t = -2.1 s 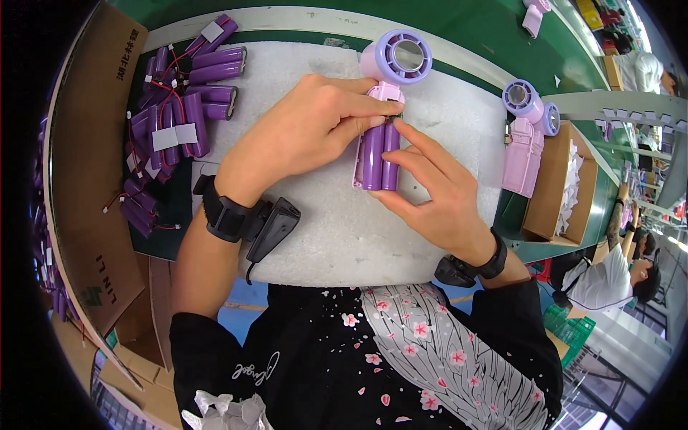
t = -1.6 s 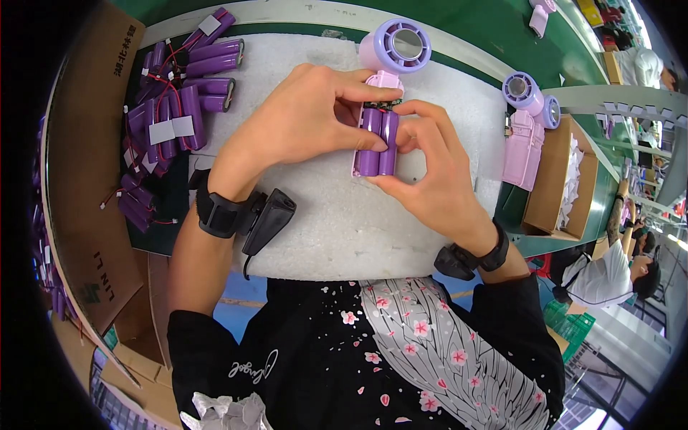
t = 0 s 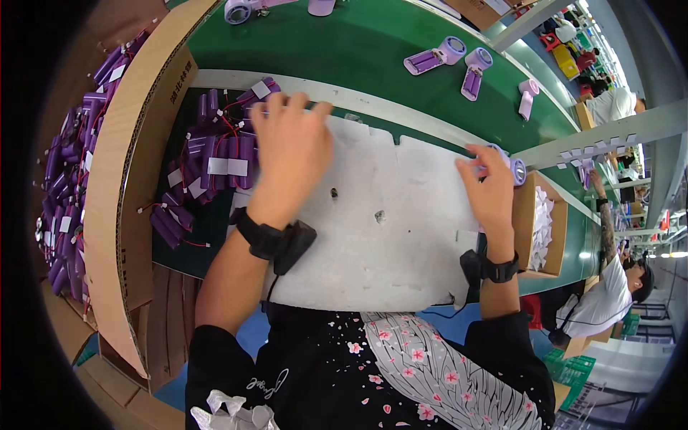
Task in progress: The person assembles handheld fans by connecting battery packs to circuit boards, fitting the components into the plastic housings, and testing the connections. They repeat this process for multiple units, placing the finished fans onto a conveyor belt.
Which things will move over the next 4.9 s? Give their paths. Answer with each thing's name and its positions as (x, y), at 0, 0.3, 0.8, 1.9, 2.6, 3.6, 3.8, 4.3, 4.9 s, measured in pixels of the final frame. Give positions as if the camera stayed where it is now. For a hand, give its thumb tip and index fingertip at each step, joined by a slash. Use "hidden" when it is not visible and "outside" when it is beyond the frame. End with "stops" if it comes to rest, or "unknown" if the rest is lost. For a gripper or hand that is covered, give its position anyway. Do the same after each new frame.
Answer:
pink handheld fan with lavender head: (321, 5) (321, 5) (321, 5) outside (298, 11) (301, 105) (326, 106) (403, 182) (401, 185)
pink handheld fan with lavender head: (253, 8) (253, 8) (253, 8) (253, 8) (287, 13) (306, 86) (336, 84) stops
purple battery pack: hidden hidden hidden (379, 201) (388, 202) (387, 195) (391, 195) (429, 188) (418, 219)
left hand: (318, 123)/(324, 100) (279, 131)/(290, 106) (288, 117)/(306, 88) (337, 14)/outside (290, 25)/(285, 16) (265, 120)/(287, 94) (282, 133)/(316, 103) (382, 167)/(406, 153) (369, 217)/(377, 197)
right hand: (459, 166)/(469, 149) (418, 178)/(422, 169) (405, 175)/(392, 176) (360, 192)/(356, 185) (369, 191)/(363, 184) (369, 185)/(363, 179) (372, 182)/(367, 178) (398, 191)/(411, 176) (397, 209)/(412, 198)

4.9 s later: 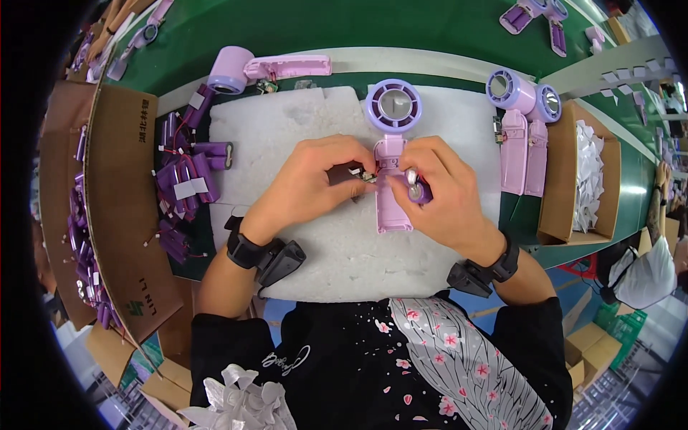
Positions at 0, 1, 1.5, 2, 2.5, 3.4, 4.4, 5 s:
purple battery pack: (419, 189) (425, 191) (422, 193) (430, 188) (431, 181) (434, 186) stops
left hand: (364, 193)/(368, 170) (374, 185)/(381, 164) (367, 187)/(383, 178) (377, 189)/(382, 178) (379, 168)/(381, 171) (380, 174)/(382, 174) (377, 178)/(383, 145) (375, 178)/(379, 149)
right hand: (395, 179)/(406, 165) (399, 184)/(400, 172) (400, 187)/(398, 174) (390, 195)/(398, 161) (397, 184)/(400, 148) (403, 174)/(404, 168) (408, 178)/(407, 174) (406, 181)/(406, 176)

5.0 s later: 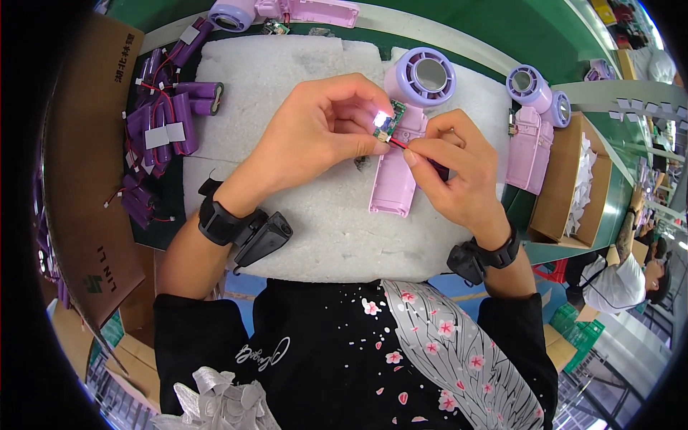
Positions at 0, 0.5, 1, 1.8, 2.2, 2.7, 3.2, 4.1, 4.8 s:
left hand: (377, 149)/(387, 117) (375, 159)/(403, 128) (382, 147)/(399, 122) (377, 149)/(396, 130) (377, 146)/(397, 128) (379, 151)/(408, 122) (377, 156)/(409, 125) (382, 144)/(412, 131) (382, 154)/(408, 135)
right hand: (409, 156)/(410, 150) (404, 158)/(408, 134) (409, 151)/(419, 120) (406, 154)/(414, 119) (406, 150)/(417, 120) (412, 150)/(427, 135) (417, 151)/(424, 136) (417, 148)/(430, 133) (446, 169)/(449, 154)

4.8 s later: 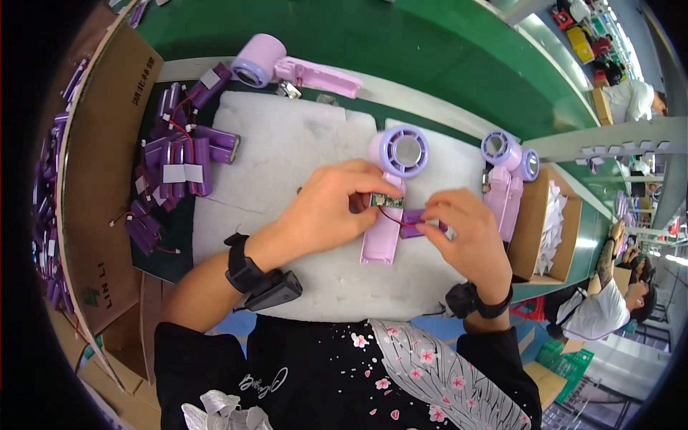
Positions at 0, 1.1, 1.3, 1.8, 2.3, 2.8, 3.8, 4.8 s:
pink handheld fan with lavender head: (390, 189) (397, 183) (397, 184) (400, 182) (403, 183) (428, 196) (404, 186) (403, 184)
pink handheld fan with pink grille: hidden outside outside outside outside (473, 8) (439, 109) (461, 106)
white adhesive backing paper: (443, 226) (437, 216) (435, 216) (502, 218) hidden hidden hidden hidden
left hand: (373, 208)/(397, 193) (376, 203)/(402, 188) (375, 201)/(402, 186) (377, 201)/(403, 185) (389, 199)/(412, 186) (413, 207)/(434, 196) (389, 204)/(414, 190) (382, 199)/(408, 184)
right hand: (428, 222)/(432, 208) (437, 228)/(440, 223) (437, 229)/(439, 225) (493, 211)/(497, 207) (571, 132)/(576, 112) (455, 23)/(472, 7) (471, 163)/(475, 132) (480, 128)/(485, 94)

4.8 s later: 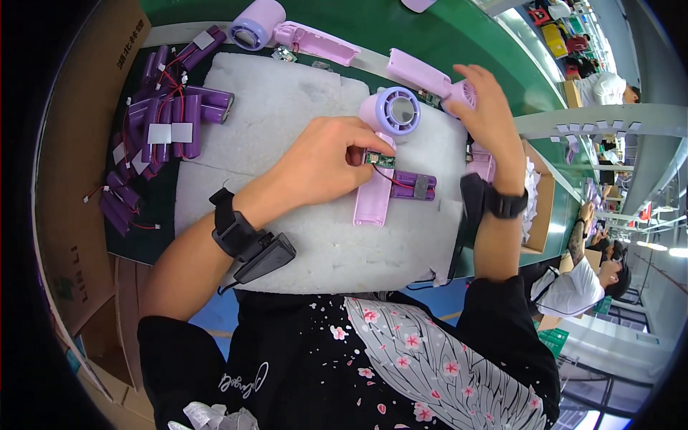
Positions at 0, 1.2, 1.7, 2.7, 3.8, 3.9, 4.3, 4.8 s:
pink handheld fan with lavender head: (382, 153) (392, 135) (397, 130) (398, 134) (388, 129) (385, 132) (388, 153) (395, 143)
purple battery pack: (413, 186) (416, 208) (379, 208) (378, 192) (376, 186) (377, 195) (379, 203) (421, 187)
left hand: (361, 168)/(386, 153) (357, 172)/(377, 148) (367, 167)/(381, 148) (358, 167)/(377, 147) (365, 187)/(390, 147) (371, 194)/(393, 154) (373, 198)/(396, 162) (407, 186)/(421, 149)
right hand: (452, 104)/(457, 73) (423, 249)/(398, 172) (382, 240)/(382, 183) (376, 231)/(393, 212) (375, 199)/(393, 166) (376, 191)/(390, 168) (385, 200)/(392, 190) (400, 201)/(424, 155)

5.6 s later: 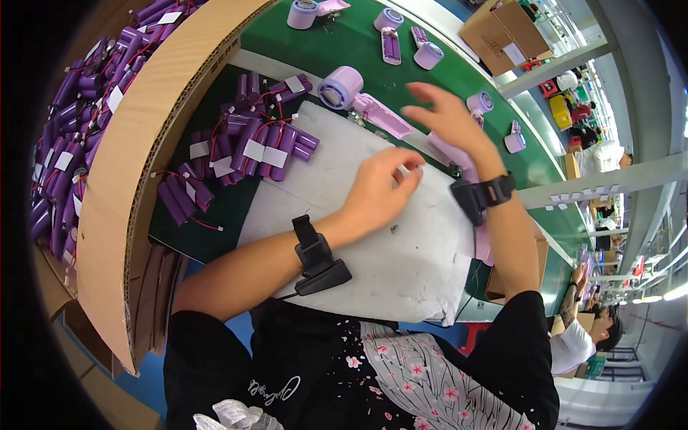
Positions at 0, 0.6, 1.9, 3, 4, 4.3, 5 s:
pink handheld fan with lavender head: (362, 103) (356, 96) (290, 59) stops
purple battery pack: (496, 200) (527, 172) stops
pink handheld fan with lavender head: (314, 11) (314, 11) (359, 26) (397, 208) (427, 202) (435, 200) (437, 202)
purple battery pack: hidden hidden hidden hidden (445, 207) (440, 224) (415, 240)
left hand: (420, 180)/(424, 167) (421, 166)/(418, 158) (406, 147)/(394, 124) (415, 181)/(418, 158) (413, 216)/(409, 190) (397, 227)/(396, 195) (385, 228)/(390, 215)
right hand: (411, 111)/(412, 84) (386, 106)/(374, 94) (364, 36)/(347, 16) (299, 98)/(309, 95) (425, 200)/(435, 199) (413, 216)/(430, 214) (393, 229)/(408, 230)

